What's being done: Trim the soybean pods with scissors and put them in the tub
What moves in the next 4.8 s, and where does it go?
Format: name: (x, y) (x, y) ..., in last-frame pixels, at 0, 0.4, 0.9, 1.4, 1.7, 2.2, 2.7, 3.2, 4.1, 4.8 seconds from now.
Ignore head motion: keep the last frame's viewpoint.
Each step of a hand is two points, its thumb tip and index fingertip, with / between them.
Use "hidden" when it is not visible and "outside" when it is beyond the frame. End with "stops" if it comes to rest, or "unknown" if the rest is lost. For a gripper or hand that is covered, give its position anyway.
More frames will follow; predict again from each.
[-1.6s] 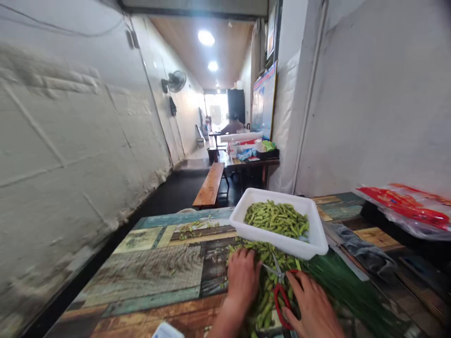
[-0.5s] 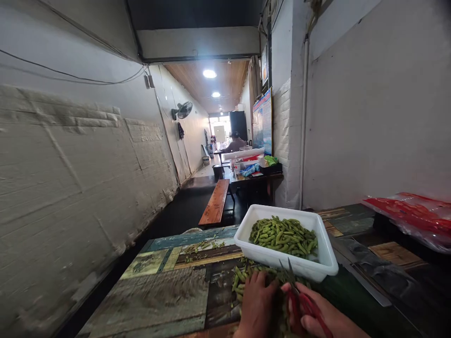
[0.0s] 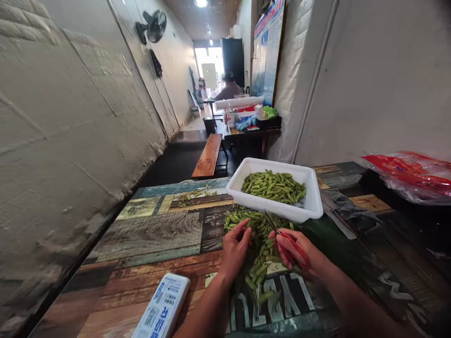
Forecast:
red-handled scissors: (285, 241) (277, 248) (276, 251) (274, 250) (277, 243) (280, 246) (279, 249) (281, 252) (283, 245) (281, 249)
handful of green soybean pods: (245, 229) (253, 233) (256, 237) (256, 236) (251, 232) (251, 227) (257, 233) (257, 236) (245, 242) (241, 236)
left hand: (252, 230)/(250, 223) (256, 229)/(254, 231) (262, 233)/(261, 240) (263, 236)/(261, 244) (259, 231)/(257, 233) (252, 225)/(249, 224) (263, 231)/(262, 231) (263, 234)/(260, 238) (250, 240)/(252, 240) (248, 234)/(249, 237)
right hand: (277, 235)/(269, 239) (268, 253)/(271, 238) (266, 256)/(268, 245) (266, 252)/(276, 262) (268, 245)/(276, 252) (268, 245)/(271, 249) (267, 247)/(271, 253) (268, 248)/(280, 261) (272, 241)/(280, 248) (270, 245)/(280, 252)

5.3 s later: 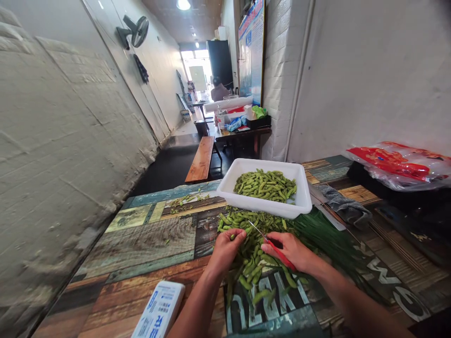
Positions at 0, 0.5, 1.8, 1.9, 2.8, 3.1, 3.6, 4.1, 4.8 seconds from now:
handful of green soybean pods: (237, 236) (238, 236) (240, 237) (237, 237) (242, 234) (243, 237) (218, 228) (225, 235) (239, 235)
left hand: (249, 231)/(247, 238) (250, 230)/(249, 233) (245, 236)/(246, 239) (245, 233)/(244, 237) (251, 231)/(250, 235) (255, 234)/(254, 240) (225, 223)/(223, 221) (227, 236)/(231, 232) (247, 234)/(245, 239)
right hand: (261, 246)/(273, 253) (259, 247)/(273, 256) (259, 253)/(273, 258) (259, 256)/(273, 260) (259, 250)/(265, 251) (259, 250)/(270, 255) (262, 241)/(273, 248) (260, 246)/(269, 250) (259, 248)/(271, 254)

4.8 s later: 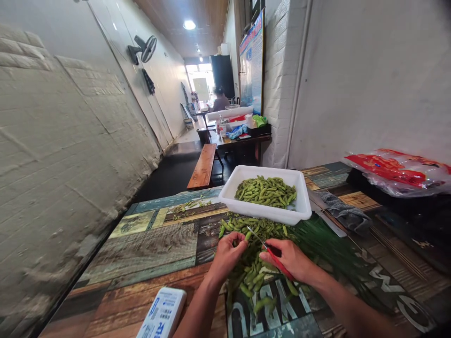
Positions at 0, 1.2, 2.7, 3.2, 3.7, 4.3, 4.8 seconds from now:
handful of green soybean pods: (240, 241) (239, 241) (216, 236) (234, 257) (228, 244) (224, 249) (234, 241)
left hand: (248, 240)/(246, 246) (248, 234)/(244, 236) (222, 233)/(221, 231) (246, 256)/(237, 261) (235, 249)/(237, 242) (226, 254)/(229, 251) (237, 242)/(239, 234)

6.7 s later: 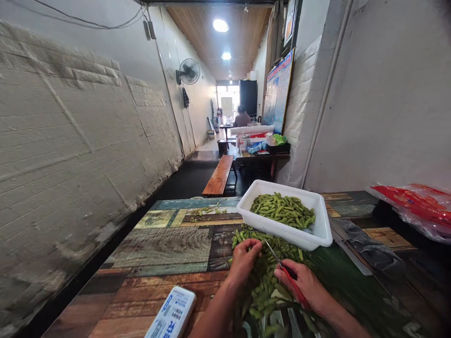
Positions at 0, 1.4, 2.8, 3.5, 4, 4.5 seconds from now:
handful of green soybean pods: (252, 248) (252, 250) (227, 241) (239, 245) (256, 255) (258, 251)
left hand: (263, 242)/(261, 247) (265, 244)/(260, 251) (232, 236)/(233, 236) (252, 238)/(249, 244) (267, 249)/(264, 258) (267, 247)/(263, 252)

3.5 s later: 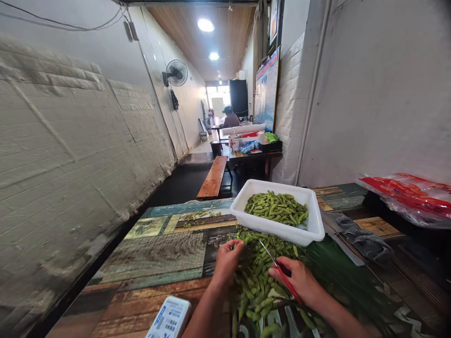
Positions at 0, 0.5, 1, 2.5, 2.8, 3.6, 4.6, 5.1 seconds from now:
handful of green soybean pods: (234, 247) (250, 257) (253, 252) (246, 255) (249, 256) (243, 252) (228, 250) (245, 250)
left hand: (246, 239)/(244, 245) (261, 250)/(259, 258) (260, 247)/(257, 252) (256, 246)/(250, 249) (259, 249)/(250, 252) (247, 247)/(242, 247) (231, 248)/(237, 248) (253, 243)/(253, 253)

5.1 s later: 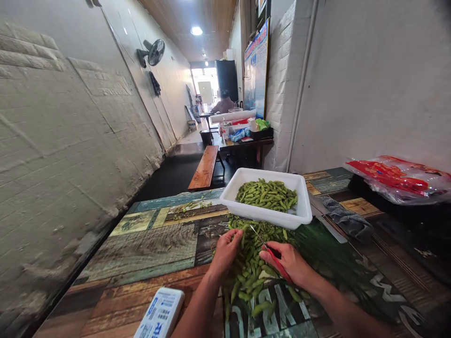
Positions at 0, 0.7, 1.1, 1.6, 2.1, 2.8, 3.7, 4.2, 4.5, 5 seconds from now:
red-handled scissors: (271, 253) (270, 253) (271, 254) (271, 250) (272, 250) (271, 256) (270, 249) (268, 246) stops
handful of green soybean pods: (236, 238) (241, 243) (240, 241) (236, 238) (236, 240) (239, 242) (229, 246) (227, 241) (221, 233) (234, 171)
left hand: (244, 230)/(245, 240) (251, 238)/(248, 250) (250, 236)/(246, 247) (247, 232)/(243, 235) (248, 233)/(243, 235) (253, 236)/(248, 239) (232, 231)/(231, 230) (224, 221)/(229, 230) (222, 215)/(227, 226) (240, 160)/(240, 165)
right hand: (260, 253)/(269, 263) (260, 253)/(268, 265) (259, 253)/(273, 264) (259, 250)/(268, 260) (260, 250)/(269, 261) (260, 251)/(274, 266) (267, 253)/(264, 241) (270, 254)/(264, 238) (271, 256)/(264, 237) (273, 256)/(262, 239)

